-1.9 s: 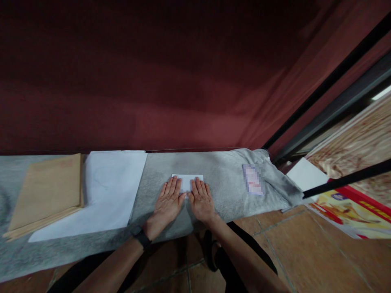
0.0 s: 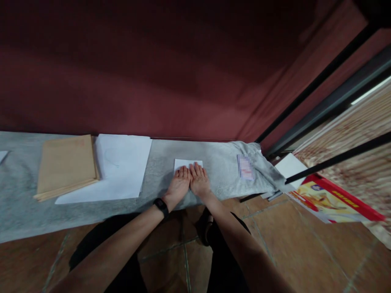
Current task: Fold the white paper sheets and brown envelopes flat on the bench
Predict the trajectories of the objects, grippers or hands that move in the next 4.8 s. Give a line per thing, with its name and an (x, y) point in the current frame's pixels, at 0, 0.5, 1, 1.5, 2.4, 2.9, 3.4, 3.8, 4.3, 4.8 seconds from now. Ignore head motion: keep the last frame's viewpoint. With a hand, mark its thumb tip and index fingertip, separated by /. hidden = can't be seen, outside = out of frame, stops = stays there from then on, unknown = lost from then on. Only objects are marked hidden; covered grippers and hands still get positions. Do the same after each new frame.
small folded white paper: (188, 170) (188, 170) (188, 170) (189, 170) (189, 170) (188, 170) (187, 169) (188, 156) (184, 163) (191, 172)
left hand: (185, 180)/(190, 171) (186, 180)/(191, 172) (187, 181)/(192, 172) (188, 182)/(194, 172) (182, 173)/(179, 162) (190, 179)/(190, 168) (188, 180)/(195, 174) (187, 158)/(185, 156) (180, 161)/(176, 157) (177, 172)/(177, 164)
right hand: (191, 176)/(191, 166) (192, 176)/(192, 166) (195, 176)/(195, 166) (201, 174)/(200, 165) (190, 175)/(193, 165) (194, 174)/(199, 164) (203, 169)/(198, 163) (206, 159)/(203, 157) (199, 164)/(198, 167) (203, 163)/(199, 161)

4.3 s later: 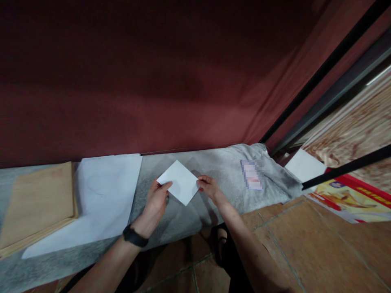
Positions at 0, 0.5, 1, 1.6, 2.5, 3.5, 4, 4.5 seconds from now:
small folded white paper: (180, 181) (189, 190) (182, 194) (185, 193) stops
left hand: (173, 181)/(169, 176) (172, 193)/(172, 182) (169, 195)/(173, 190) (183, 198)/(177, 184) (185, 204)/(184, 188) (179, 200)/(173, 185) (185, 207)/(189, 191) (181, 200)/(177, 185)
right hand: (197, 181)/(197, 183) (202, 177)/(198, 175) (193, 183)/(188, 177) (190, 196)/(194, 182) (192, 203)/(194, 188) (203, 195)/(201, 183) (185, 204)/(186, 188) (192, 199)/(195, 184)

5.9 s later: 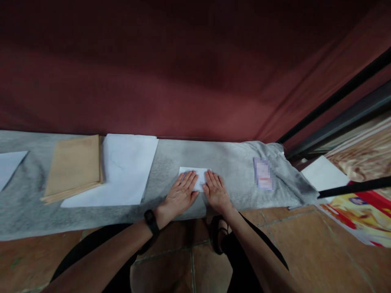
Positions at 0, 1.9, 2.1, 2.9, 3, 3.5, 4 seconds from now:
left hand: (197, 192)/(198, 177) (185, 176)/(181, 166) (187, 176)/(186, 167) (189, 174)/(188, 159) (186, 170)/(186, 156) (199, 185)/(197, 172) (197, 193)/(200, 176)
right hand: (205, 186)/(206, 174) (190, 197)/(198, 177) (188, 198)/(196, 177) (212, 172)/(212, 173) (210, 173)/(212, 177) (210, 181)/(211, 186) (195, 184)/(195, 173)

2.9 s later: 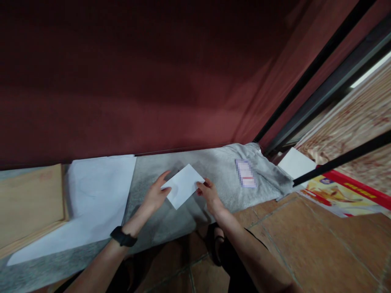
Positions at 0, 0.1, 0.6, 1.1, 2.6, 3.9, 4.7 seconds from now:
left hand: (173, 189)/(171, 173) (169, 185)/(168, 170) (185, 198)/(182, 184) (184, 206)/(185, 188) (176, 195)/(175, 182) (177, 199)/(175, 185) (180, 200)/(174, 184)
right hand: (196, 182)/(196, 183) (195, 183)/(197, 187) (197, 192)/(198, 196) (180, 198)/(180, 186) (180, 193)/(182, 181) (184, 197)/(186, 182) (188, 193)/(193, 179)

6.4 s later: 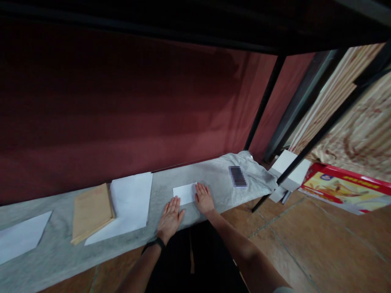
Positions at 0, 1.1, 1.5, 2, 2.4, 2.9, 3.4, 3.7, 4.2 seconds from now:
left hand: (183, 212)/(180, 200) (184, 203)/(180, 194) (181, 204)/(177, 194) (188, 199)/(185, 190) (184, 207)/(183, 198) (177, 207)/(184, 200) (174, 191)/(173, 188) (176, 204)/(172, 193) (173, 205)/(174, 196)
right hand: (195, 196)/(195, 187) (193, 208)/(189, 199) (188, 196)/(190, 188) (193, 196)/(196, 187) (193, 196)/(196, 186) (196, 197)/(194, 190) (198, 190)/(196, 193) (197, 192)/(194, 193) (188, 207)/(186, 198)

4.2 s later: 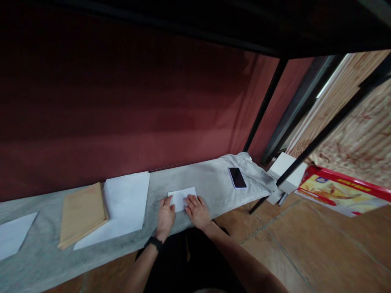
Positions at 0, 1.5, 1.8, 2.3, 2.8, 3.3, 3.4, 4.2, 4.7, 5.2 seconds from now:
small folded white paper: (182, 199) (185, 198) (183, 198) (185, 199) (180, 188) (184, 198) stops
left hand: (171, 206)/(172, 197) (180, 204)/(176, 194) stops
right hand: (186, 208)/(185, 199) (189, 203)/(189, 195) (185, 201)/(187, 191) (189, 192)/(189, 189) (193, 191)/(188, 192) (194, 203)/(190, 198) (193, 203)/(191, 197) (193, 202)/(192, 193) (187, 198)/(188, 189) (193, 197)/(194, 188)

